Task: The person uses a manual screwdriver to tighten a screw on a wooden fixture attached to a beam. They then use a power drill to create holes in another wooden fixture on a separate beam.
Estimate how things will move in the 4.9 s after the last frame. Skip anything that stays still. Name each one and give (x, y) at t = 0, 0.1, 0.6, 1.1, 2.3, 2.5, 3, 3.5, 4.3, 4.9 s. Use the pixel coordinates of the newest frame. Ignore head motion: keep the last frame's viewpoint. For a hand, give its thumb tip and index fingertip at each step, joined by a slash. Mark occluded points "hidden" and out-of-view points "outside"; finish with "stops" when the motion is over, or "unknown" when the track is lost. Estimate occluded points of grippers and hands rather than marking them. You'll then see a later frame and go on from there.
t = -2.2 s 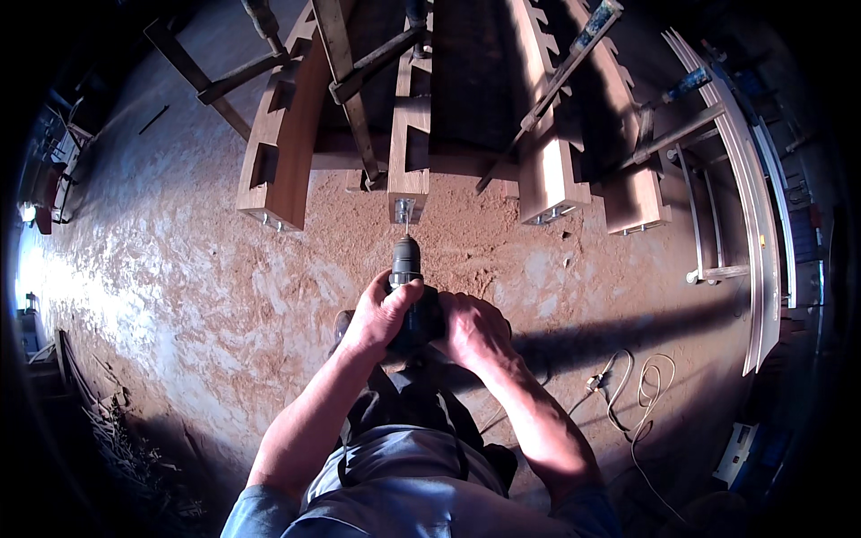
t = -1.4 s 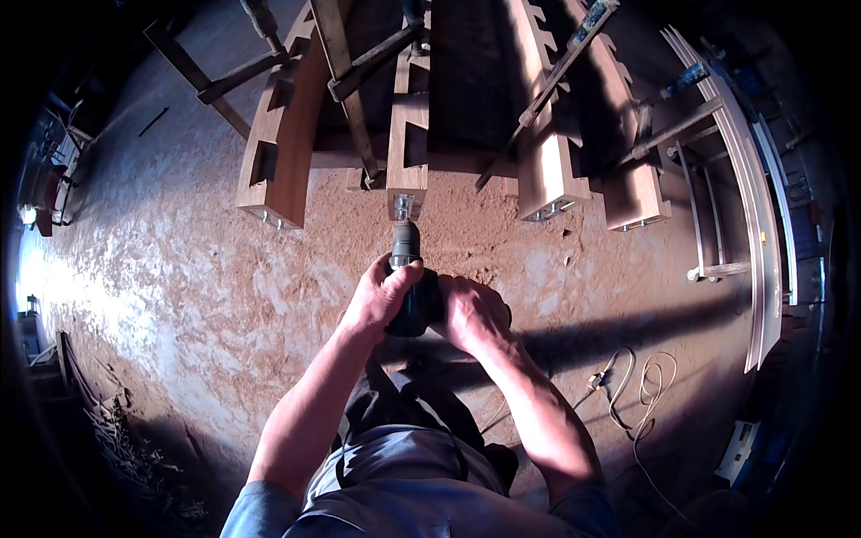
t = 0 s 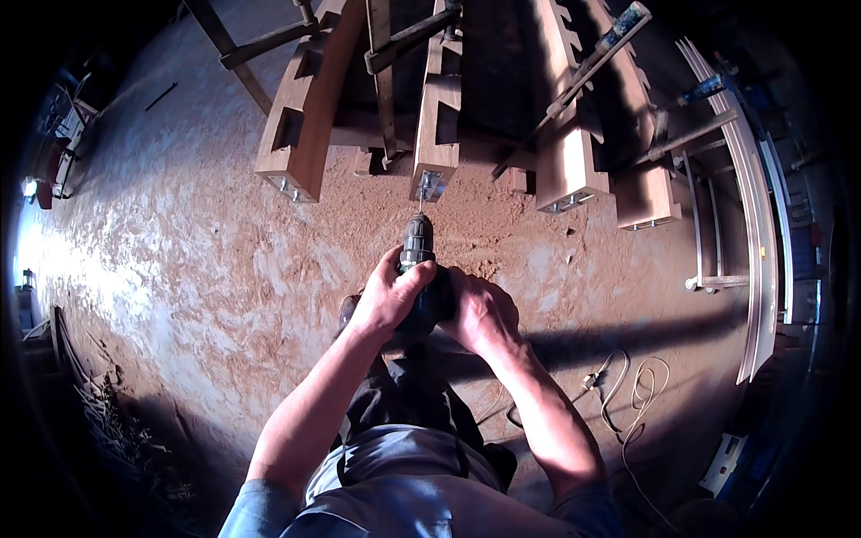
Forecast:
black cordless power drill: (421, 274) (421, 274) (422, 276) (422, 270) (421, 292) (416, 297) (417, 279) (416, 277) (418, 277) (419, 268)
left hand: (432, 265)/(418, 252) (432, 264)/(419, 251) (432, 265)/(418, 251) (434, 260)/(419, 246) (433, 282)/(413, 262) (428, 290)/(404, 271) (428, 271)/(410, 255) (429, 267)/(413, 251) (430, 266)/(413, 251) (431, 257)/(413, 244)
right hand: (438, 318)/(451, 280) (437, 318)/(451, 280) (441, 314)/(452, 284) (440, 310)/(453, 286) (438, 325)/(450, 300) (433, 328)/(444, 303) (436, 312)/(443, 285) (436, 311)/(443, 280) stops

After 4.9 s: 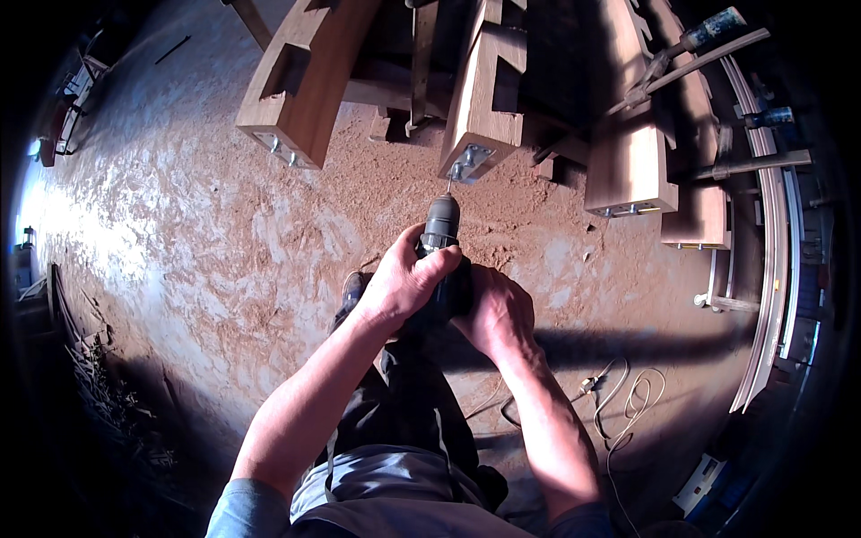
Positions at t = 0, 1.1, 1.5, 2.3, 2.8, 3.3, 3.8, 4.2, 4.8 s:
black cordless power drill: (439, 261) (439, 294) (440, 278) (440, 274) (439, 265) (439, 257) (431, 293) (530, 338) (598, 298)
left hand: (457, 252)/(434, 231) (456, 289)/(431, 258) (458, 271)/(436, 245) (458, 265)/(438, 245) (460, 254)/(442, 239) (463, 242)/(445, 229) (443, 285)/(436, 272) (555, 343)/(523, 300) (625, 297)/(600, 272)
right hand: (454, 311)/(469, 276) (452, 329)/(467, 300) (455, 319)/(473, 289) (456, 316)/(473, 292) (456, 314)/(473, 285) (457, 305)/(473, 274) (457, 321)/(466, 305) (528, 373)/(553, 350) (592, 339)/(619, 302)

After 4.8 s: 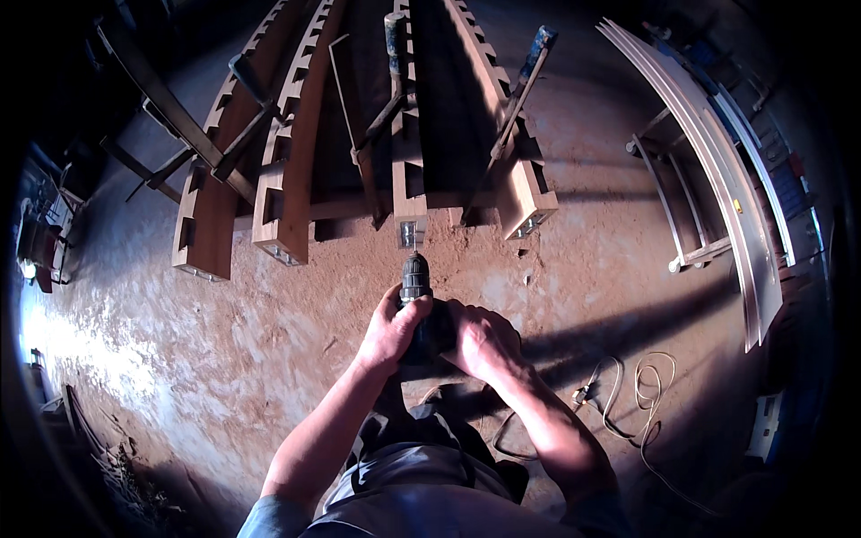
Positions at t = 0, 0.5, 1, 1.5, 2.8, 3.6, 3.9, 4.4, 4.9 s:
black cordless power drill: (420, 311) (420, 306) (422, 305) (423, 302) (423, 290) (418, 309) (417, 307) stops
left hand: (426, 301)/(421, 290) (428, 296)/(421, 284) (427, 297)/(418, 284) (431, 291)/(418, 282) (432, 282)/(419, 274) (426, 300)/(409, 288) (426, 298)/(410, 285) (426, 294)/(408, 284) (426, 288)/(408, 277)
right hand: (439, 347)/(452, 308) (447, 344)/(454, 305) (446, 340)/(455, 304) (451, 342)/(458, 316) (450, 331)/(456, 303) (453, 328)/(452, 307) (448, 328)/(452, 308) (446, 337)/(452, 315) (443, 337)/(453, 311)

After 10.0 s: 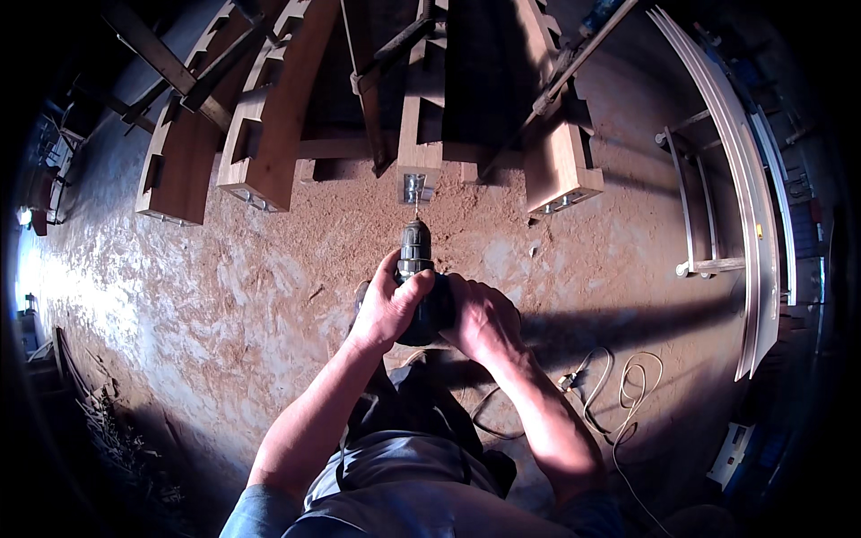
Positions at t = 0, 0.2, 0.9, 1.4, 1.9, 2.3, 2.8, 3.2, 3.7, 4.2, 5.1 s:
black cordless power drill: (420, 284) (421, 282) (419, 280) (419, 272) (419, 263) (420, 300) (418, 289) (418, 285) (416, 284) (417, 275) (413, 297)
left hand: (429, 274)/(409, 251) (431, 274)/(408, 251) (429, 273)/(408, 249) (431, 260)/(413, 243) (432, 250)/(420, 235) (430, 292)/(404, 268) (426, 282)/(409, 263) (426, 276)/(408, 258) (426, 275)/(411, 257) (427, 263)/(412, 249) (421, 288)/(402, 268)
right hand: (438, 321)/(453, 288) (441, 321)/(453, 289) (440, 313)/(454, 296) (442, 309)/(456, 287) (444, 306)/(454, 276) (441, 335)/(451, 301) (441, 327)/(447, 294) (435, 321)/(448, 288) (439, 325)/(447, 293) (437, 308)/(448, 288) (430, 328)/(439, 302)

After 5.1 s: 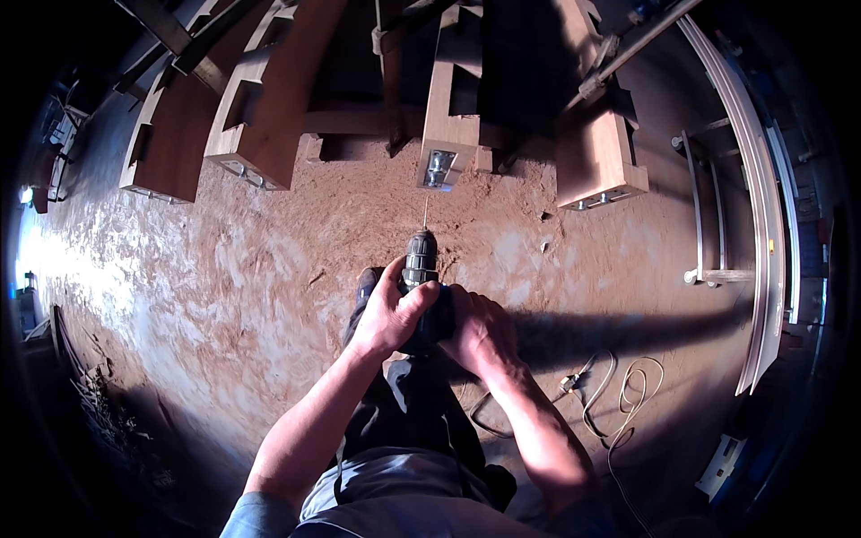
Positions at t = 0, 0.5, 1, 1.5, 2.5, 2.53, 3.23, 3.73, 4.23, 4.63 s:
black cordless power drill: (424, 293) (424, 278) (426, 280) (425, 279) (427, 260) (427, 259) (496, 340) (567, 299) (572, 290) (572, 286)
left hand: (435, 285)/(413, 259) (438, 270)/(419, 244) (439, 269)/(420, 246) (441, 267)/(420, 246) (443, 250)/(420, 231) (442, 250)/(420, 231) (519, 344)/(491, 301) (596, 297)/(560, 263) (597, 288)/(565, 260) (603, 281)/(564, 251)
right hand: (441, 328)/(452, 300) (443, 322)/(455, 283) (443, 319)/(455, 285) (444, 317)/(455, 292) (446, 301)/(458, 273) (446, 301)/(457, 272) (500, 370)/(521, 344) (565, 340)/(591, 310) (577, 341)/(599, 301) (577, 336)/(600, 295)

